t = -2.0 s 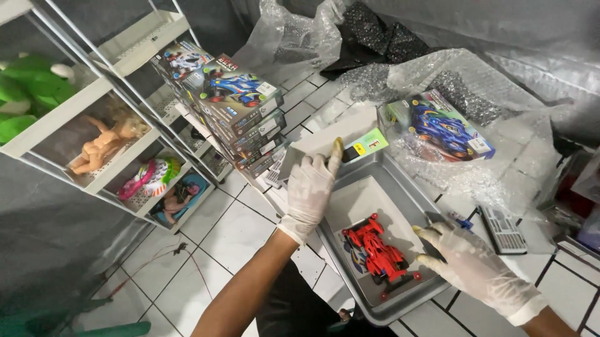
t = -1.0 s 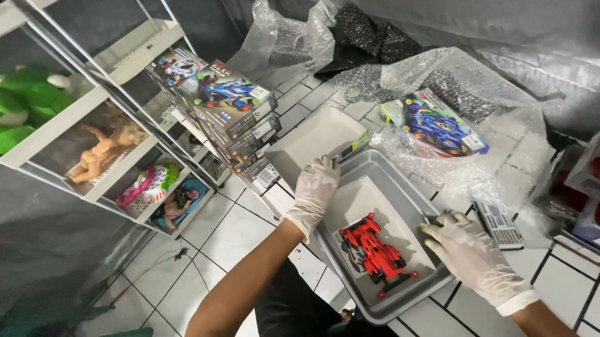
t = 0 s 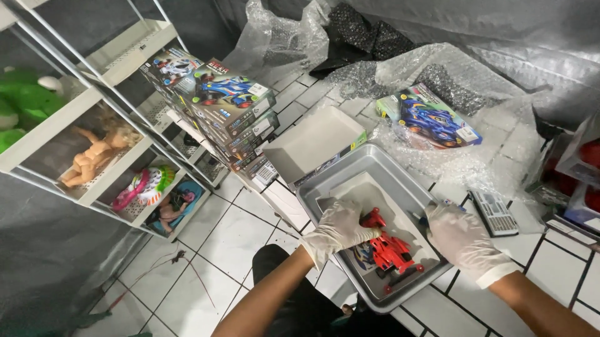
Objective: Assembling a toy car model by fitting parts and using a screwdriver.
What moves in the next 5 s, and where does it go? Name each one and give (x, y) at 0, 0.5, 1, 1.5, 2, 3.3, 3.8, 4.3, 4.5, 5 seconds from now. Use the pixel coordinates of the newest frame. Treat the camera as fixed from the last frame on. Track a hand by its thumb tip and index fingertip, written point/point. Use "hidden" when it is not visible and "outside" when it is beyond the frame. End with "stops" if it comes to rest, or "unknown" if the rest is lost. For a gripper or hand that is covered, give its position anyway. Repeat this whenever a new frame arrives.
red toy car body shell: (387, 245) (365, 221) (337, 207) (338, 197) (343, 195) (319, 203) (318, 197) (361, 220) (359, 216) (359, 216)
black toy car chassis: (394, 261) (371, 235) (347, 212) (347, 205) (347, 204) (325, 207) (314, 208) (300, 203) (303, 204) (357, 231)
small silver and blue motor: hidden hidden hidden hidden hidden hidden hidden (313, 199) (318, 198) (367, 210)
left hand: (378, 233)/(354, 219) (358, 211)/(345, 196) (309, 209)/(308, 199) (308, 205)/(309, 193) (306, 197)/(308, 193) (299, 216)/(296, 195) (291, 219)/(289, 201) (273, 221)/(268, 204) (276, 223)/(271, 205) (300, 230)/(327, 208)
right hand: (437, 222)/(439, 210) (414, 226)/(416, 216) (385, 213)/(379, 195) (377, 208)/(374, 192) (373, 201)/(375, 194) (355, 220)/(353, 198) (363, 209)/(358, 194) (397, 221)/(396, 216) (384, 212)/(381, 194) (377, 205)/(367, 188)

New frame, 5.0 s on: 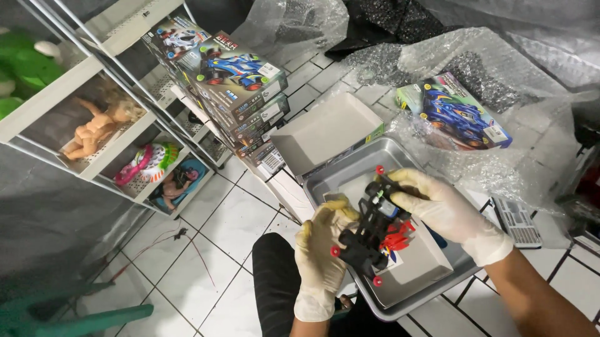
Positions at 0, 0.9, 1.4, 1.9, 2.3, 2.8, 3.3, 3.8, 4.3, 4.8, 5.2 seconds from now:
black toy car chassis: (371, 227) (362, 230) (362, 226) (361, 219) (363, 214) (363, 216) (367, 214) (363, 218) (364, 211) (365, 208) (356, 214)
small silver and blue motor: (384, 206) (363, 214) hidden hidden hidden hidden hidden hidden hidden hidden (368, 213)
left hand: (312, 226)/(342, 203) (350, 231)/(352, 208) (357, 233)/(350, 217) (356, 231)/(351, 211) (371, 233)/(362, 214) (376, 234)/(363, 215) (378, 233)/(365, 214) (367, 231)/(355, 213) (373, 234)/(360, 212) (374, 233)/(363, 212) (353, 224)/(343, 206)
right hand: (397, 201)/(387, 182) (370, 225)/(363, 204) (370, 220)/(367, 200) (367, 228)/(371, 201) (376, 229)/(373, 201) (381, 228)/(372, 202) (387, 226)/(378, 199) (378, 222)/(374, 203) (378, 227)/(373, 194) (386, 221)/(371, 191) (369, 227)/(363, 191)

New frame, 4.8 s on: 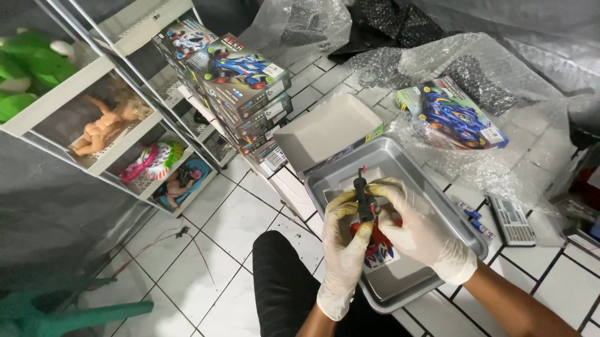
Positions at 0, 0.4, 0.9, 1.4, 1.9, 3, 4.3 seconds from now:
black toy car chassis: (364, 204) (355, 210) (358, 222) (358, 222) (350, 217) (351, 200) (351, 200)
small silver and blue motor: hidden (367, 209) hidden hidden hidden (373, 233) (369, 235)
left hand: (372, 227)/(362, 208) (352, 220)/(342, 202) (341, 216)/(338, 200) (349, 224)/(330, 188) (339, 220)/(320, 186) (364, 234)/(362, 223) (381, 238)/(377, 235)
right hand: (385, 217)/(370, 187) (368, 222)/(362, 188) (381, 220)/(378, 196) (401, 219)/(392, 208) (400, 203)/(388, 191) (371, 243)/(369, 219) (389, 238)/(383, 227)

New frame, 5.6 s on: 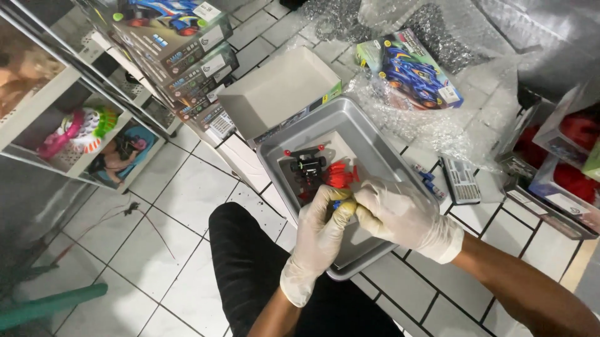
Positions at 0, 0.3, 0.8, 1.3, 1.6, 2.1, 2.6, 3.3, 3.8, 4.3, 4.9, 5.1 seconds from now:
black toy car chassis: (309, 171) (309, 171) (309, 171) (306, 176) (304, 179) (316, 177) (301, 205) (308, 213) (311, 213) (313, 218) (316, 209) (315, 207)
small silver and blue motor: (343, 203) (344, 206) (351, 222) (357, 244) stops
left hand: (355, 207)/(354, 202) (359, 211)/(352, 211) (358, 230)/(356, 213) (311, 190)/(299, 183) (308, 187)/(282, 173) (265, 188)/(280, 162) (304, 205)/(312, 192) (315, 222)/(324, 201) (318, 226)/(325, 203) (319, 244)/(329, 207) (320, 237)/(329, 202) (319, 236)/(328, 191)
right hand: (356, 203)/(366, 208) (368, 212)/(365, 201) (386, 209)/(377, 193) (344, 213)/(343, 193) (344, 209)/(339, 196) (355, 222)/(355, 212) (339, 210)/(330, 197) (327, 203)/(322, 188) (330, 209)/(317, 195) (328, 219)/(314, 197) (325, 211)/(321, 189) (323, 211)/(324, 192)

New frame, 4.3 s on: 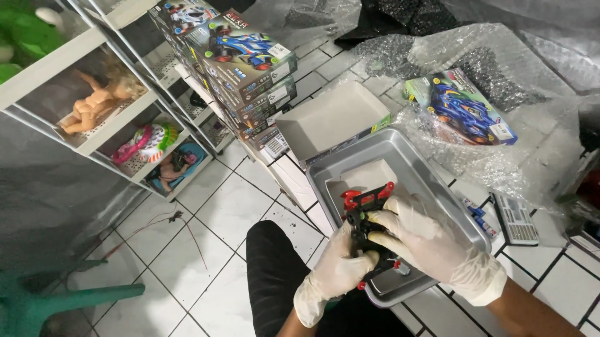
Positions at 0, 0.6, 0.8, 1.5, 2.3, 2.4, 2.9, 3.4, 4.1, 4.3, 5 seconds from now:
black toy car chassis: (370, 232) (371, 225) (371, 223) (370, 222) (372, 221) (369, 221) (371, 221) (373, 224) (375, 225) (376, 225) (379, 222)
left hand: (368, 260)/(379, 226) (369, 254)/(379, 222) (368, 253)/(379, 211) (368, 247)/(376, 218) (370, 239)/(376, 218) (367, 236)/(373, 213) (368, 241)/(376, 221) (371, 244)/(380, 223) (370, 249)/(381, 227) stops
right hand: (379, 236)/(368, 214) (375, 229)/(373, 208) (373, 229)/(376, 212) (380, 219)/(375, 202) (385, 210)/(384, 198) (395, 205)/(394, 195) (390, 224)/(377, 208) (385, 225)/(380, 208) (383, 223)/(388, 208) (384, 225)/(385, 212) (391, 222)/(389, 205)

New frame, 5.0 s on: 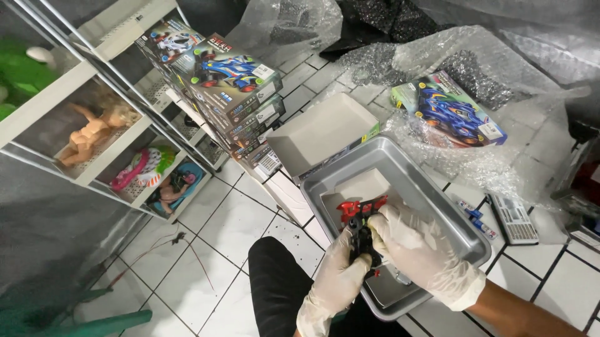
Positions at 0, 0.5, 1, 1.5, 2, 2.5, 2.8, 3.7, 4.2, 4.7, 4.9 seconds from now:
black toy car chassis: (363, 236) (360, 230) (362, 232) (361, 234) (365, 232) (362, 229) (360, 233) (360, 228) (349, 227) (360, 237) (359, 238)
left hand: (362, 262)/(369, 238) (360, 257)/(368, 231) (361, 257)/(370, 227) (361, 258)/(370, 230) (360, 249)/(368, 228) (357, 244)/(363, 220) (356, 241)/(363, 221) (356, 241)/(364, 227) (347, 234)/(350, 212) (355, 238)/(360, 225) (354, 238)/(352, 217)
right hand: (378, 233)/(374, 217) (371, 231)/(366, 214) (374, 231)/(371, 218) (380, 227)/(373, 213) (378, 216)/(364, 205) (376, 215)/(367, 205) (373, 213)/(362, 205) (371, 225)/(365, 210) (387, 227)/(382, 209) (368, 224)/(371, 199) (370, 225)/(370, 199)

